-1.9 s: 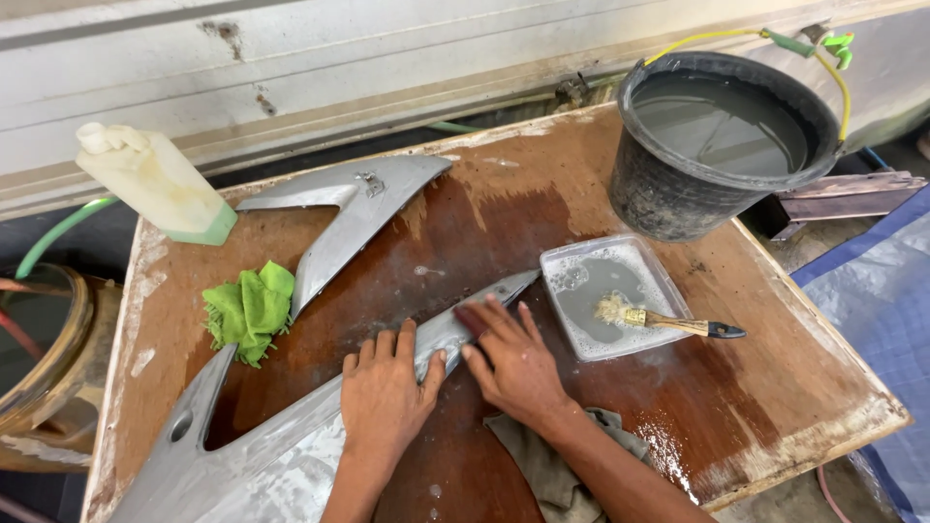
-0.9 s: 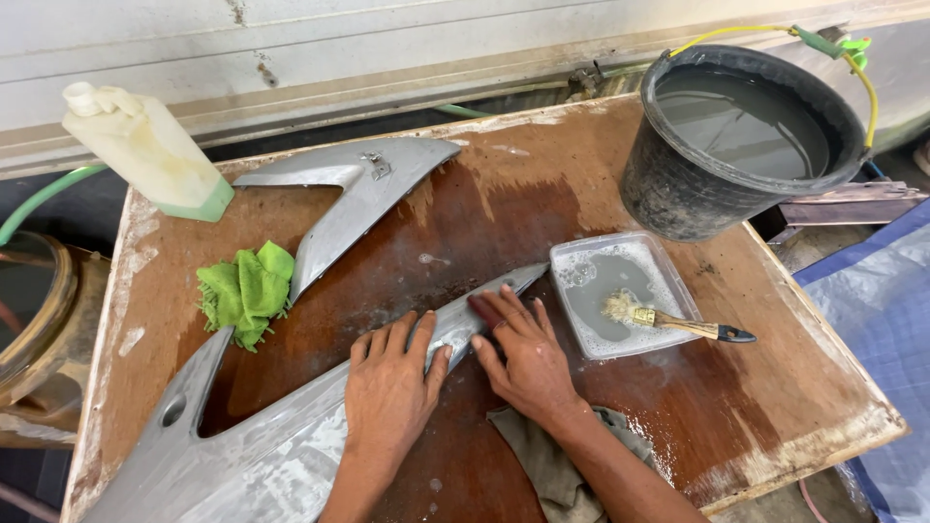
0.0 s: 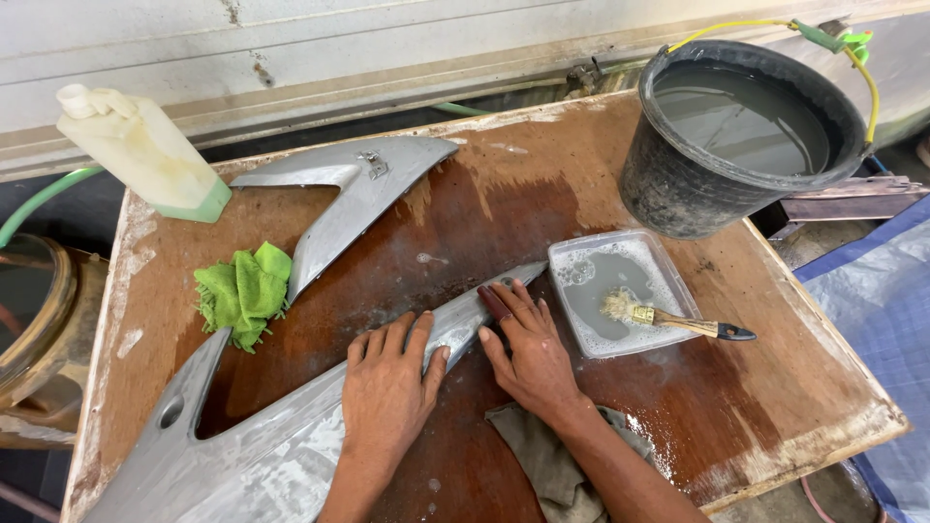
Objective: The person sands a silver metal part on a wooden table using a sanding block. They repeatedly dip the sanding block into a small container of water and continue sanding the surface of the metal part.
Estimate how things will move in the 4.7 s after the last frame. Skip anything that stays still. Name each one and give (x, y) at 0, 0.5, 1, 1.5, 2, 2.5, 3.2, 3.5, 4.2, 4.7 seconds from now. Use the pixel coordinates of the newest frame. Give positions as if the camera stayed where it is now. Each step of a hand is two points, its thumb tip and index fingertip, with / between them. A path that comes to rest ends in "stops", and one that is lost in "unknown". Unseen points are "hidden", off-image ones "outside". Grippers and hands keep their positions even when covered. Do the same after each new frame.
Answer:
dark red sanding block: (493, 302) (502, 298) (508, 296) (514, 287) (516, 283) (516, 282) (511, 283) (511, 283) (519, 280) (521, 283)
large silver forked panel: (280, 443) (280, 444) (280, 446) (279, 446) (283, 441) (298, 432) stops
left hand: (445, 347)/(423, 314) (445, 348)/(424, 313) (446, 348)/(423, 314) (445, 349)/(422, 315) (449, 353)/(447, 314) (481, 330)/(471, 293) stops
right hand: (488, 330)/(494, 302) (493, 327)/(500, 304) (499, 326)/(511, 312) (508, 310)/(512, 289) (510, 306)/(512, 285) (507, 306)/(514, 299) (504, 305)/(510, 286) (504, 303)/(511, 288) (511, 307)/(520, 296) (522, 319)/(520, 296)

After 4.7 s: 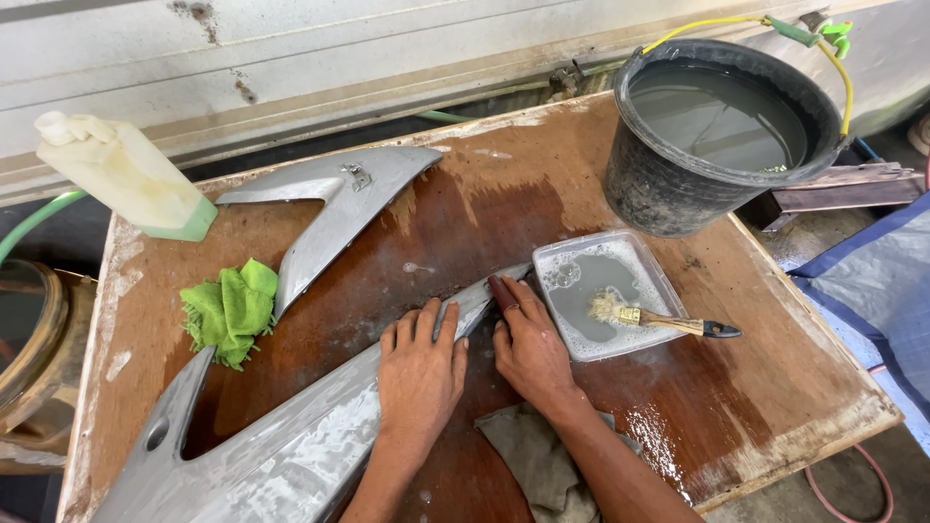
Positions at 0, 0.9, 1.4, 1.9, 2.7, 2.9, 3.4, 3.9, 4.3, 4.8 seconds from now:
dark red sanding block: (501, 292) (499, 290) (489, 298) (476, 312) (479, 311) (482, 309) (460, 324) (460, 325) (462, 325) (470, 318)
large silver forked panel: (275, 447) (274, 448) (274, 447) (271, 449) (257, 473) (249, 477) (245, 479) (247, 481) (245, 482) (241, 493)
left hand: (460, 341)/(448, 303) (460, 343)/(449, 305) (460, 343)/(449, 304) (460, 345)/(443, 306) (400, 353)/(373, 333) (384, 353)/(370, 340) (371, 353)/(360, 354) (372, 353)/(360, 362) (374, 356)/(361, 362) (382, 360)/(366, 360)
right hand: (504, 328)/(501, 305) (496, 311)/(495, 293) (486, 323)/(489, 306) (478, 343)/(474, 310) (476, 347)/(476, 300) (474, 345)/(484, 328) (466, 360)/(456, 315) (469, 360)/(462, 334) (476, 362)/(458, 316) (483, 364)/(469, 311)

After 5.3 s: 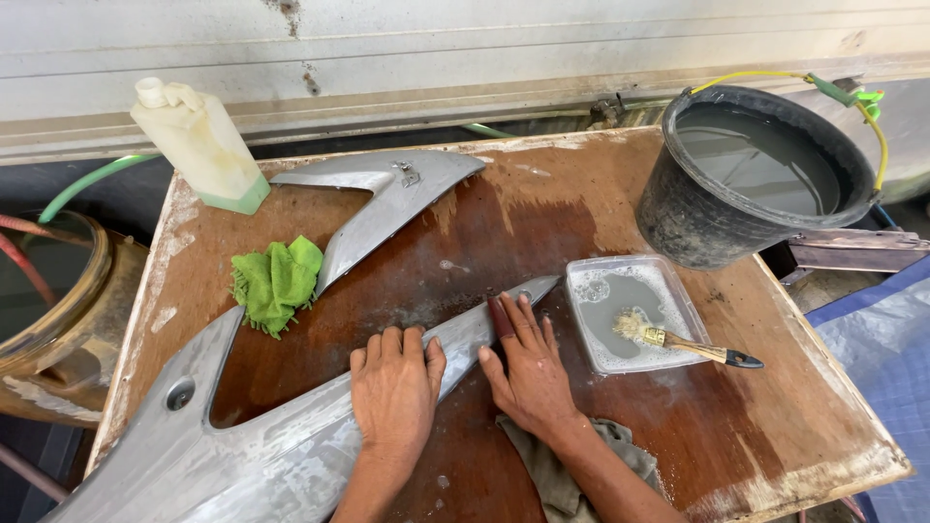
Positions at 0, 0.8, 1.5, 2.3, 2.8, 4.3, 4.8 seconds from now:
dark red sanding block: (500, 318) (466, 330) (499, 302) (504, 298) (482, 317) (479, 325) (485, 320)
left hand: (430, 341)/(414, 335) (442, 350)/(424, 339) (445, 354)/(427, 342) (446, 355)/(428, 343) (446, 354)/(428, 344) (434, 341)/(417, 332) (430, 335)/(411, 330)
right hand: (485, 353)/(499, 321) (463, 365)/(462, 330) (502, 321)/(494, 299) (506, 317)/(510, 314) (488, 339)/(473, 313) (471, 362)/(480, 342) (478, 352)/(485, 325)

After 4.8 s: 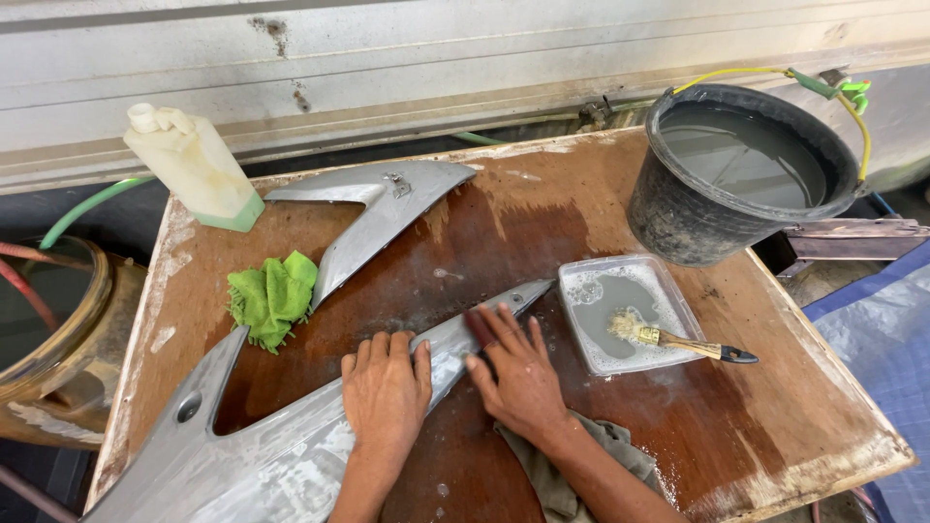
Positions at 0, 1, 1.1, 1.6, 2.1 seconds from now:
dark red sanding block: (478, 327) (489, 322) (502, 315) (484, 326) (461, 337)
right hand: (472, 359)/(478, 331) (481, 353)/(488, 319) (491, 343)/(502, 349) (471, 359)/(481, 324) (451, 375)/(459, 341)

